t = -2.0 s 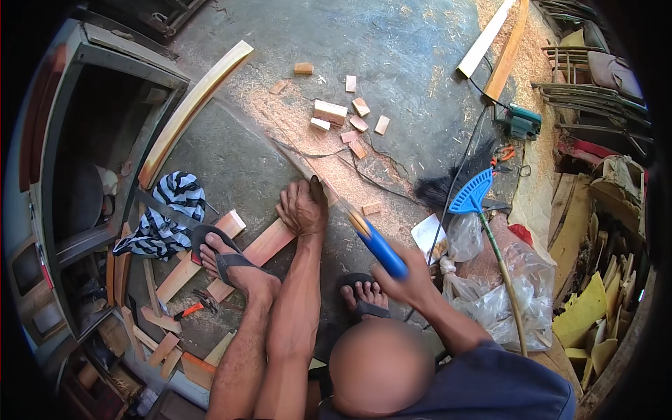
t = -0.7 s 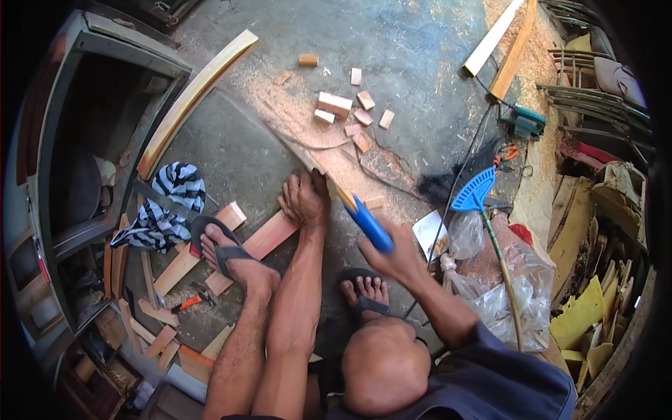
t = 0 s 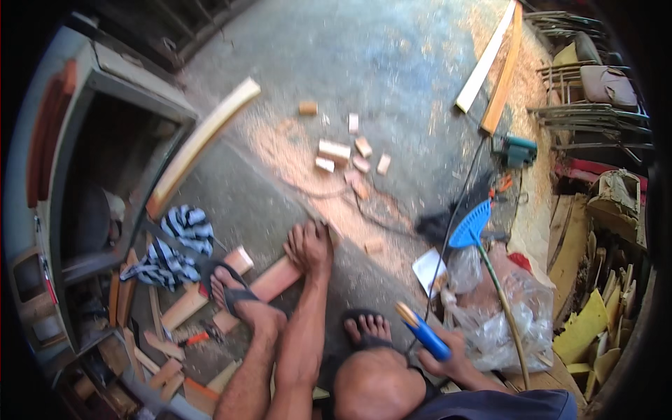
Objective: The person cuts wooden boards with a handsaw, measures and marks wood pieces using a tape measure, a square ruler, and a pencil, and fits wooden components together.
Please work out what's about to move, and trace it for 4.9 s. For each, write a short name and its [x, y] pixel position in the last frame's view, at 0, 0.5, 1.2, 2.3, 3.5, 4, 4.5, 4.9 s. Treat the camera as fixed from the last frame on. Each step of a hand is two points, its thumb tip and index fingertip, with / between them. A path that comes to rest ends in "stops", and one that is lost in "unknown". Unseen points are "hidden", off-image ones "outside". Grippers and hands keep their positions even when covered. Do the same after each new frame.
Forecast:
handsaw with blue handle: [368, 271] [340, 238] [383, 288] [344, 219] [390, 272] [352, 231] [337, 214] [340, 211]
right hand: [408, 344]/[408, 329] [370, 300]/[374, 285] [423, 362]/[420, 346] [367, 299]/[369, 274] [397, 343]/[400, 318] [372, 310]/[372, 288] [348, 297]/[350, 279] [360, 299]/[358, 283]

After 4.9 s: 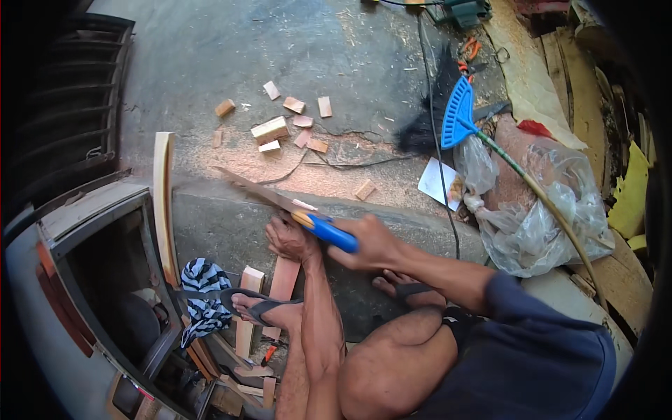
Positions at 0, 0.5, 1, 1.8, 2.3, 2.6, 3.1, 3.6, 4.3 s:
handsaw with blue handle: [279, 202] [285, 210] [327, 231] [305, 218] [337, 232] [362, 142] stops
try square with red handle: [206, 296] [206, 296] [206, 296] [206, 296] [206, 296] [206, 296] [208, 301] [219, 278] [219, 278]
left hand: [282, 211]/[283, 223] [280, 215]/[281, 226] [280, 216]/[280, 225] [278, 213]/[279, 224] [279, 213]/[278, 221] [275, 216]/[276, 225] [230, 299]/[229, 302] [293, 352]/[292, 351] [326, 393]/[325, 392]
right hand: [357, 269]/[348, 252] [358, 274]/[349, 256] [391, 290]/[379, 270] [376, 280]/[365, 260] [401, 277]/[400, 261] [423, 197]/[421, 190] [457, 279]/[450, 272] [478, 270]/[472, 256] [437, 284]/[438, 276]

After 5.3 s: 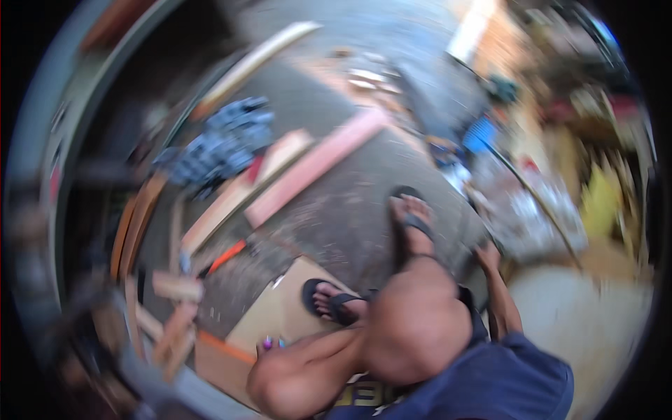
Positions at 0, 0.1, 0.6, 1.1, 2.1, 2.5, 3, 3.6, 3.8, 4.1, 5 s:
pink and blue tape measure: [271, 343] [258, 349] [303, 278] [332, 345] [297, 381] [296, 382] [295, 381] [295, 380] [296, 381] [287, 378] [284, 183]
black pencil: hidden hidden [301, 254] [219, 249] [312, 261] [311, 261] [309, 257] [309, 256] [310, 257] [310, 258] [331, 231]
left hand: [368, 346]/[383, 342] [351, 362]/[363, 352] [292, 279]/[286, 278] [324, 343]/[328, 340] [276, 379]/[287, 377] [277, 379]/[287, 377] [276, 378]/[287, 377] [276, 376]/[286, 375] [277, 378]/[288, 376] [269, 373]/[280, 373] [298, 173]/[289, 184]
right hand: [471, 246]/[476, 244] [470, 231]/[473, 230] [308, 265]/[310, 260] [230, 261]/[238, 256] [311, 267]/[313, 265] [311, 269]/[314, 266] [312, 268]/[313, 265] [312, 265]/[313, 262] [313, 267]/[314, 265] [312, 265]/[313, 262] [338, 237]/[335, 224]

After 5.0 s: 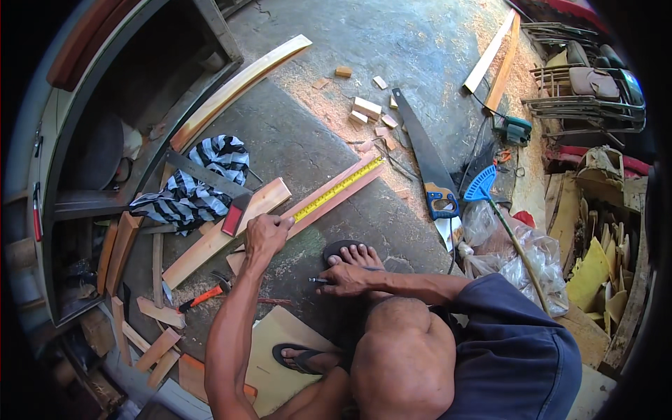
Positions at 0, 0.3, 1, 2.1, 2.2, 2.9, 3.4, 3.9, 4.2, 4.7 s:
pinkish wooden plank: [310, 209] [310, 209] [310, 209] [310, 209] [310, 209] [310, 209] [310, 209] [310, 209] [317, 201] [340, 179]
try square with red handle: [217, 184] [217, 184] [217, 184] [217, 184] [217, 184] [217, 184] [217, 184] [217, 184] [218, 179] [325, 159]
pink and blue tape measure: [275, 229] [279, 232] [279, 230] [279, 231] [273, 233] [222, 273] [248, 290] [254, 310] stops
black pencil: [319, 280] [323, 261] [318, 191] [324, 182] [327, 178] [326, 178] [424, 181] [401, 192] [388, 198] [369, 207]
left hand: [291, 219]/[281, 227] [294, 224]/[286, 230] [295, 223]/[286, 229] [296, 222]/[286, 230] [288, 226]/[280, 236] [238, 262]/[233, 271] [266, 281]/[257, 281] [248, 228]/[232, 217] [237, 221]/[224, 211] [340, 221]/[329, 202]
right hand: [324, 289]/[325, 270] [321, 266]/[329, 268] [303, 204]/[317, 198] [303, 194]/[317, 194] [304, 189]/[318, 190] [303, 188]/[320, 190] [402, 160]/[392, 160] [368, 205]/[371, 177] [359, 177]/[346, 162] [352, 204]/[344, 202]

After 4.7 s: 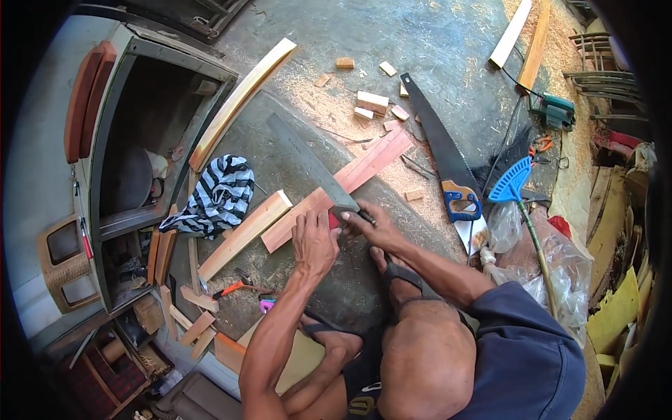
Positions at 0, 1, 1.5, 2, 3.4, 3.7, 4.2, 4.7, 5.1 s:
try square with red handle: [317, 171] [310, 179] [306, 176] [303, 178] [303, 175] [302, 175] [300, 175] [304, 176] [306, 176]
black pencil: [365, 216] [359, 218] [349, 190] [349, 200] [342, 192] [343, 191] [341, 193] [347, 191] [420, 231]
left hand: [336, 231]/[324, 214] [330, 232]/[322, 193] [330, 233]/[323, 193] [329, 233]/[321, 195] [329, 233]/[327, 192] [333, 232]/[330, 194] [335, 232]/[329, 196] [335, 229]/[330, 193] [335, 229]/[329, 203]
right hand: [345, 215]/[342, 211] [341, 211]/[338, 211] [335, 189]/[334, 181] [344, 202]/[346, 199] [333, 194]/[329, 184] [335, 194]/[330, 182] [335, 196]/[330, 185] [340, 192]/[339, 186] [411, 236]/[416, 233]

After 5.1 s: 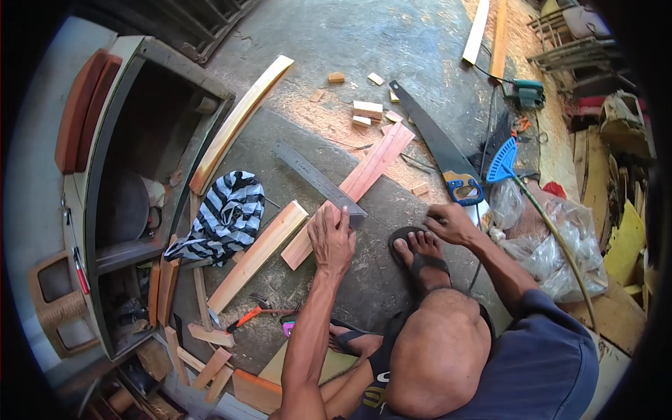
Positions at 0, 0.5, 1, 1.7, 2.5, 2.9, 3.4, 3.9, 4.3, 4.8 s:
handsaw with blue handle: [441, 144] [438, 147] [438, 144] [408, 159] [393, 160] [386, 161] [398, 167] [400, 170] [423, 186] [419, 161]
pinkish wooden plank: [350, 191] [350, 191] [350, 191] [372, 166] [383, 167] stops
try square with red handle: [321, 183] [238, 224] [244, 261] stops
left hand: [351, 236]/[344, 209] [279, 261]/[266, 246] [323, 240]/[305, 216] [373, 184]/[357, 163] [366, 168]/[361, 173] [366, 166]/[361, 169] [363, 168]/[361, 171] stops
right hand: [427, 226]/[430, 223] [470, 216]/[464, 204] [459, 192]/[458, 183] [444, 214]/[444, 206] [439, 228]/[442, 221] [435, 231]/[438, 228] [456, 251]/[458, 245] [458, 254]/[457, 236] [488, 274]/[494, 272] [476, 262]/[472, 246]

